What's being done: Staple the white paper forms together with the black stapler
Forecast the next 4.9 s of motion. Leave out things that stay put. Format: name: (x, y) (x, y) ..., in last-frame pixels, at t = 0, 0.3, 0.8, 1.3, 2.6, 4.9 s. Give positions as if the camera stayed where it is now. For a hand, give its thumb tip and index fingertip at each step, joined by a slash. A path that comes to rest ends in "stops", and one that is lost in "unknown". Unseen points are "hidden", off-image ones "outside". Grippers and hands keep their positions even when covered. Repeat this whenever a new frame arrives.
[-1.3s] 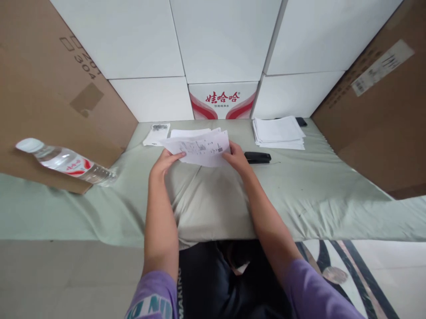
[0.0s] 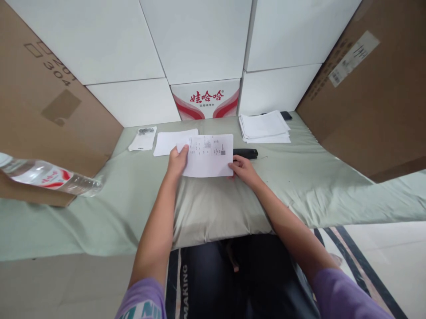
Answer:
white printed forms with QR code: (207, 156) (205, 175) (207, 171) (209, 169) (209, 174) (215, 178)
left hand: (190, 145)/(191, 145) (184, 156)/(192, 157) (202, 167)/(202, 165) (204, 165)/(203, 163) (204, 166)/(204, 164) (224, 140)/(227, 136)
right hand: (228, 164)/(225, 162) (228, 164)/(223, 163) (275, 145)/(274, 147) (266, 147)/(266, 148) (225, 140)/(231, 143) unknown

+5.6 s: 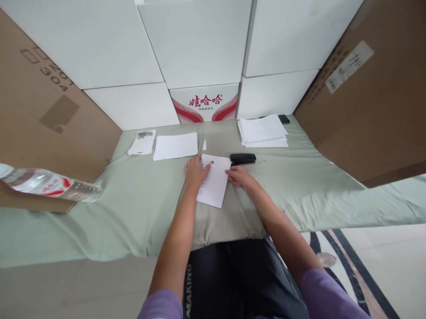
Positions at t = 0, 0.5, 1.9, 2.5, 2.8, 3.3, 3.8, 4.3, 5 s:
white printed forms with QR code: (213, 181) (210, 179) (263, 128) stops
plain white paper sheet: (176, 146) (176, 146) (176, 146) (176, 146) (176, 146) (186, 146) (203, 137) (210, 138) (189, 159)
white form with faint print: hidden hidden hidden hidden hidden hidden (167, 147) (176, 146) (187, 157)
left hand: (208, 164)/(202, 156) (200, 158)/(197, 155) (192, 157)/(191, 151) (190, 158)/(184, 146) (191, 157)/(186, 147) (186, 152)/(188, 153) (188, 158)/(183, 143) (186, 154)/(186, 154) (170, 153)/(162, 150)
right hand: (225, 172)/(228, 175) (223, 177)/(222, 179) (251, 142)/(251, 149) (204, 156)/(205, 163) (205, 155)/(205, 162) (206, 150)/(203, 155) (214, 150)/(217, 144) (218, 150)/(221, 144) (206, 156)/(203, 153)

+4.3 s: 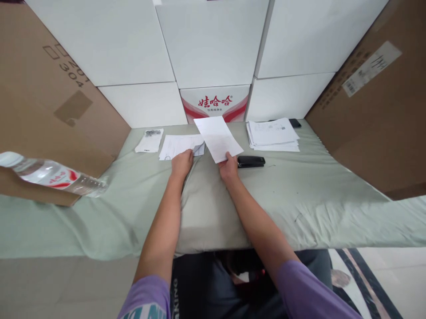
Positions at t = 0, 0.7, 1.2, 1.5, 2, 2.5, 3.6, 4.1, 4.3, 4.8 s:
plain white paper sheet: (218, 138) (195, 159) (192, 158) (194, 155) (194, 151) (192, 142) (213, 179) (216, 182) stops
white form with faint print: (183, 145) (193, 157) (192, 158) (194, 155) (194, 151) (192, 142) (213, 179) (216, 182) stops
left hand: (192, 154)/(192, 154) (176, 152)/(169, 148) (180, 153)/(177, 156) (176, 147)/(172, 147) (182, 149)/(179, 147) (176, 144)/(176, 143) (210, 167)/(210, 167) (212, 167)/(214, 167) stops
right hand: (226, 152)/(229, 146) (213, 157)/(209, 153) (210, 159)/(207, 150) (218, 150)/(226, 139) (215, 152)/(214, 151) (213, 155)/(213, 154) (259, 162)/(260, 159) (243, 143)/(241, 145) (240, 149)/(237, 150) (233, 152)/(235, 154)

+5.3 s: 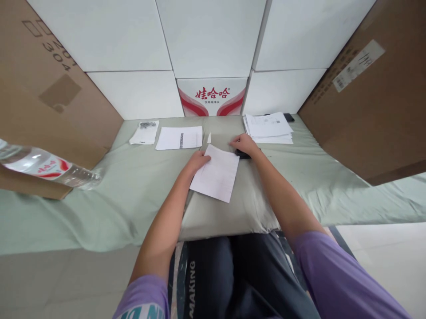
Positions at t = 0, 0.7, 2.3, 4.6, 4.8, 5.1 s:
plain white paper sheet: (216, 173) (214, 173) (228, 167) (228, 167) (228, 167) (228, 170)
white form with faint print: (216, 173) (214, 173) (228, 167) (228, 167) (228, 167) (228, 170)

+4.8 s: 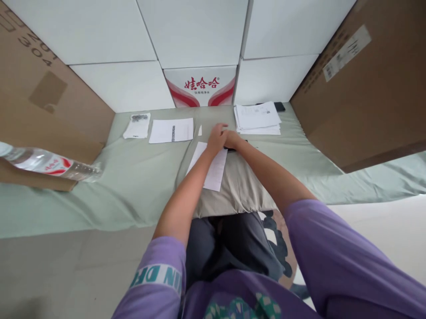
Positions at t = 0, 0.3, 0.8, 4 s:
left hand: (224, 132)/(227, 128) (201, 153)/(199, 145) (200, 163)/(198, 153) (192, 167)/(195, 167)
right hand: (218, 139)/(218, 141) (217, 131)/(220, 138) (233, 158)/(233, 159) unknown

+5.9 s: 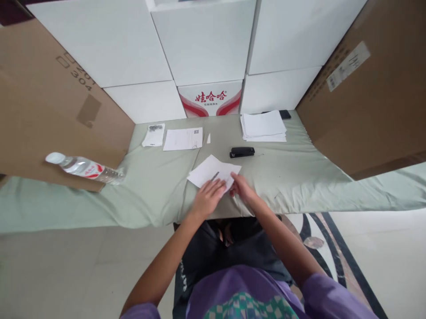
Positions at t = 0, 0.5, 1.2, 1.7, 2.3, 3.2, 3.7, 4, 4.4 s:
white form with black stripe: (214, 174) (228, 173) (230, 173) (236, 183) hidden hidden hidden hidden hidden
white form with QR code: (183, 138) (183, 138) (182, 139) (219, 177) (228, 189) (226, 188) (227, 190) (226, 184) (215, 179)
left hand: (220, 194)/(227, 188) (199, 150)/(196, 139) (186, 142)/(186, 142) (223, 199)/(232, 194) (210, 183)/(204, 178) (210, 186)/(209, 183) (206, 189)/(207, 187) (208, 185)/(207, 185) (205, 191)/(204, 189)
right hand: (231, 174)/(224, 180) (242, 178)/(243, 182) (244, 178)/(245, 183) (239, 183)/(235, 184) (243, 188)/(241, 189) (244, 194)/(244, 199) (250, 194)/(241, 191) (246, 192)/(244, 195) (236, 184)/(236, 185)

